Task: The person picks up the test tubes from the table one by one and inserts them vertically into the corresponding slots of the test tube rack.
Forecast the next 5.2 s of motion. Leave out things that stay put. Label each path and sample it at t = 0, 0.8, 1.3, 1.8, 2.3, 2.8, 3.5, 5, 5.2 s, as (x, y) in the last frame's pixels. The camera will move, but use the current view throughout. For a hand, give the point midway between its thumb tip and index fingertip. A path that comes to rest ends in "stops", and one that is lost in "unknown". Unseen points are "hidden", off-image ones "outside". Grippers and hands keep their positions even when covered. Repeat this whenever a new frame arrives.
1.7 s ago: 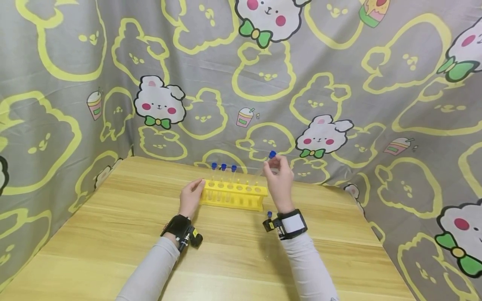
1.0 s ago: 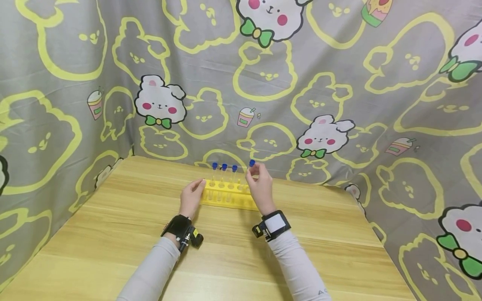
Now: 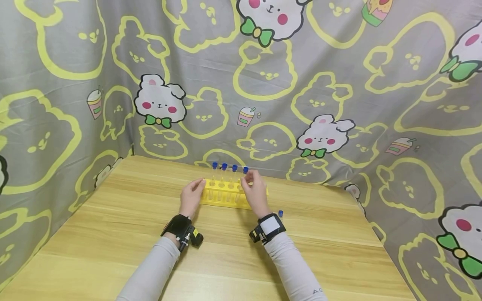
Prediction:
clear test tube with blue cap: (281, 215) (281, 215) (281, 215) (281, 215) (281, 235) (282, 236) (284, 222) (274, 174) (268, 175)
right hand: (249, 177) (268, 173) (290, 185) (287, 213) (284, 220) (285, 221) (289, 208) (281, 166) (274, 166)

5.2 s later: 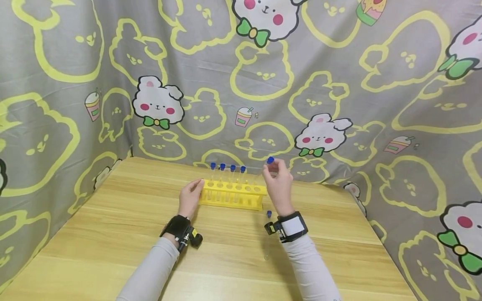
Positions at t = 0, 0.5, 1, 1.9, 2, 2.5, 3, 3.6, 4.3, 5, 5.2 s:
clear test tube with blue cap: (264, 174) (253, 180) (250, 186) stops
clear test tube with blue cap: (267, 236) (267, 236) (267, 236) (267, 236) (267, 236) (267, 236) (267, 234) (269, 234) (277, 216) (278, 180) (276, 175)
right hand: (272, 165) (261, 171) (258, 177) (268, 176) (271, 177) (279, 199) (273, 221) (275, 224) (285, 202) (287, 171) (285, 167)

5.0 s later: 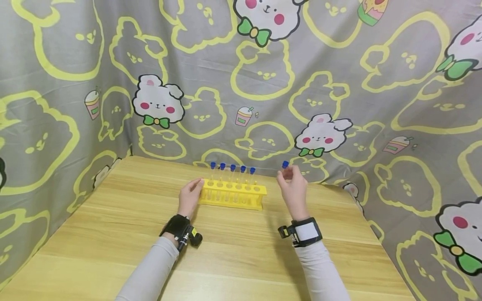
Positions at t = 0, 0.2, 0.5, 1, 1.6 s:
clear test tube with blue cap: (279, 180) (278, 175) (273, 175) (263, 182) (259, 187)
right hand: (287, 171) (286, 167) (280, 167) (270, 174) (267, 179)

